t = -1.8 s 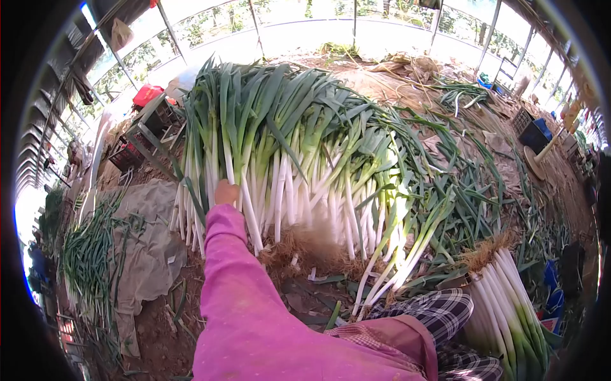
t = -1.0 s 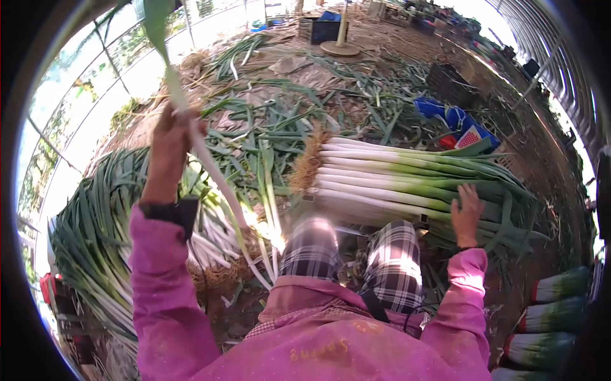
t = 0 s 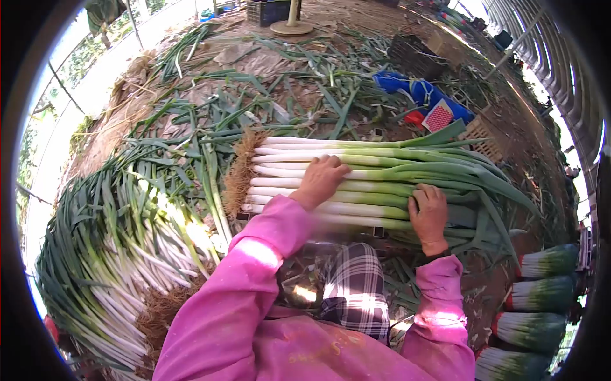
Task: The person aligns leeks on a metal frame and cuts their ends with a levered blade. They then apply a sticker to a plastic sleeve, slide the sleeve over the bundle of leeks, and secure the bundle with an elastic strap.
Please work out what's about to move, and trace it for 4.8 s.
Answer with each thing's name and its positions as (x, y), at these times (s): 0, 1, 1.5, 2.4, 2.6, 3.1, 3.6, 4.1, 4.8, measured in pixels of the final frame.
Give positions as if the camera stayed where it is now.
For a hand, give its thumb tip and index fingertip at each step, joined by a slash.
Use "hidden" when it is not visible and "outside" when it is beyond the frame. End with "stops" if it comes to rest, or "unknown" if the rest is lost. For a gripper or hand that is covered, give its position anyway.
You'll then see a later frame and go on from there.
leek with broad green leaves: (86, 322) (86, 322) (86, 322) (84, 306) (90, 299) (79, 196) (368, 131) (372, 163) (371, 155)
left hand: (343, 178)/(349, 169) (250, 199)/(254, 186) (117, 316)/(119, 318) (97, 307)/(93, 307) (98, 299)/(92, 298) (95, 194)/(86, 179) (375, 137)/(381, 128) (374, 171)/(382, 156) (360, 162)/(369, 150)
right hand: (412, 200)/(416, 194) (416, 181)/(417, 175) (414, 175)/(420, 159) (417, 175)/(421, 159) (423, 176)/(425, 161) (414, 180)/(416, 168) (410, 187)/(414, 177) (407, 187)/(410, 175) (406, 191)/(410, 179)

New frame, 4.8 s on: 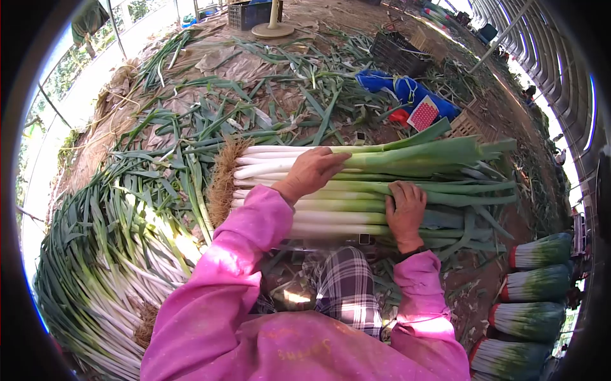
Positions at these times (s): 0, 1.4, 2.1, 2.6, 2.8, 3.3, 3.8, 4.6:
leek with broad green leaves: (351, 162) (362, 167) (345, 163) (335, 163) (337, 164) (337, 164) (337, 164) hidden
left hand: (340, 171)/(348, 158) (385, 164)/(383, 162) (299, 164)/(298, 161) (255, 174)/(250, 171) (255, 174)/(248, 169) (265, 164)/(264, 149) (264, 162)/(261, 148) (273, 154)/(268, 141)
right hand: (389, 198)/(393, 185) (392, 191)/(394, 182) (388, 177)/(390, 171) (376, 172)/(379, 166) (298, 158)/(300, 140) (286, 164)/(292, 146) (351, 168)/(356, 150) (352, 163)/(356, 155)

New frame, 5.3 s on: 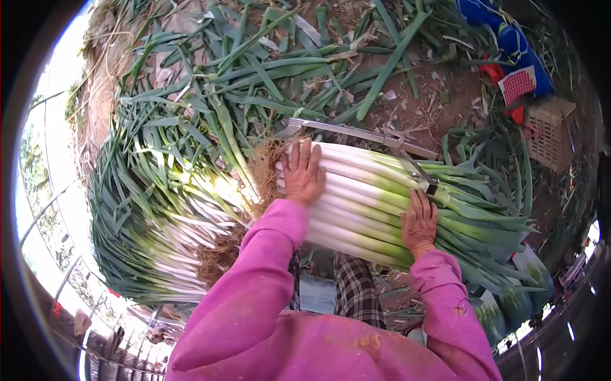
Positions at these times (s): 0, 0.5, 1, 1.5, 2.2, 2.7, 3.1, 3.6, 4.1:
left hand: (321, 168)/(316, 145) (310, 182)/(300, 159) (308, 185)/(298, 162) (307, 186)/(299, 163) (400, 212)/(403, 194) stops
right hand: (401, 215)/(408, 200) (383, 248)/(412, 211) (386, 239)/(412, 209) (389, 236)/(411, 209) (396, 234)/(408, 211) (507, 226)/(508, 222) (515, 234)/(517, 231) (442, 230)/(459, 208) (428, 220)/(444, 203)

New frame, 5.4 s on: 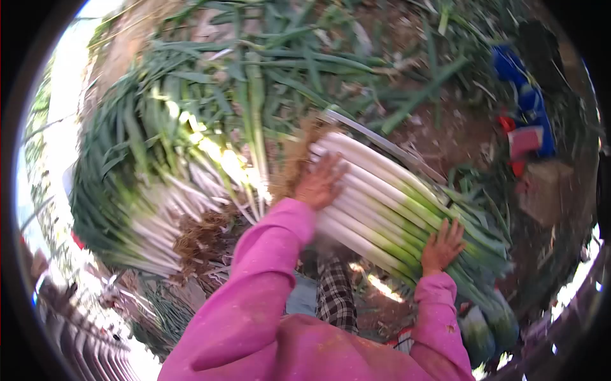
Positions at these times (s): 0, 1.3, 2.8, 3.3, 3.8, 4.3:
slender leek with green leaves: hidden (144, 249) (139, 322) (149, 321) hidden hidden
long leek with pointed green leaves: hidden (146, 199) (146, 199) (146, 199) (143, 264) (152, 263)

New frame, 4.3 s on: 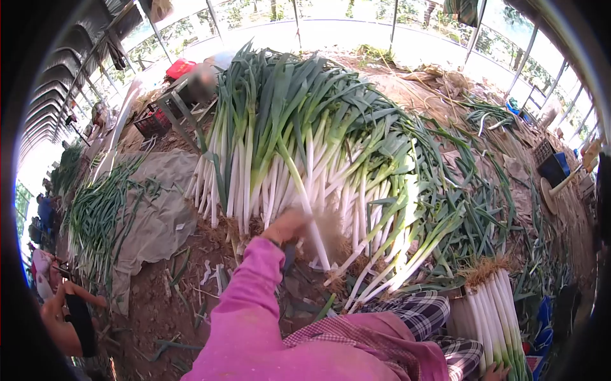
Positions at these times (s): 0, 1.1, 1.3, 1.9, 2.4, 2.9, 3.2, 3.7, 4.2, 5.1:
long leek with pointed green leaves: (295, 177) (551, 279) (516, 326) (513, 335) (512, 338) (511, 342) (516, 342) (509, 346) (508, 335) (507, 342)
left hand: (310, 213)/(314, 214) (549, 293)/(552, 289) (529, 315)/(532, 315) (524, 326)/(527, 327) (522, 330)/(524, 329) (519, 335)/(524, 333) (528, 339)/(531, 336) (520, 341)/(524, 340) (513, 316)/(516, 313) (506, 298)/(509, 288)
right hand: (487, 375)/(495, 364) (515, 358)/(522, 353) (517, 355)/(525, 352) (514, 354)/(522, 353) (520, 356)/(519, 356) (520, 357)/(519, 356) (521, 357)/(521, 355) (522, 358)/(522, 358) (521, 357)/(526, 354) outside

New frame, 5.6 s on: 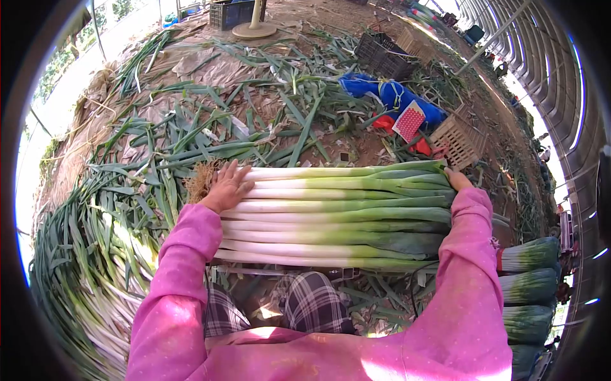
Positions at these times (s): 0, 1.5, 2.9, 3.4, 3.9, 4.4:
right hand: (442, 166)/(447, 172) (358, 199)/(359, 175) (361, 230)/(346, 185) (358, 230)/(346, 183) (360, 232)/(354, 175) (495, 309)/(501, 293)

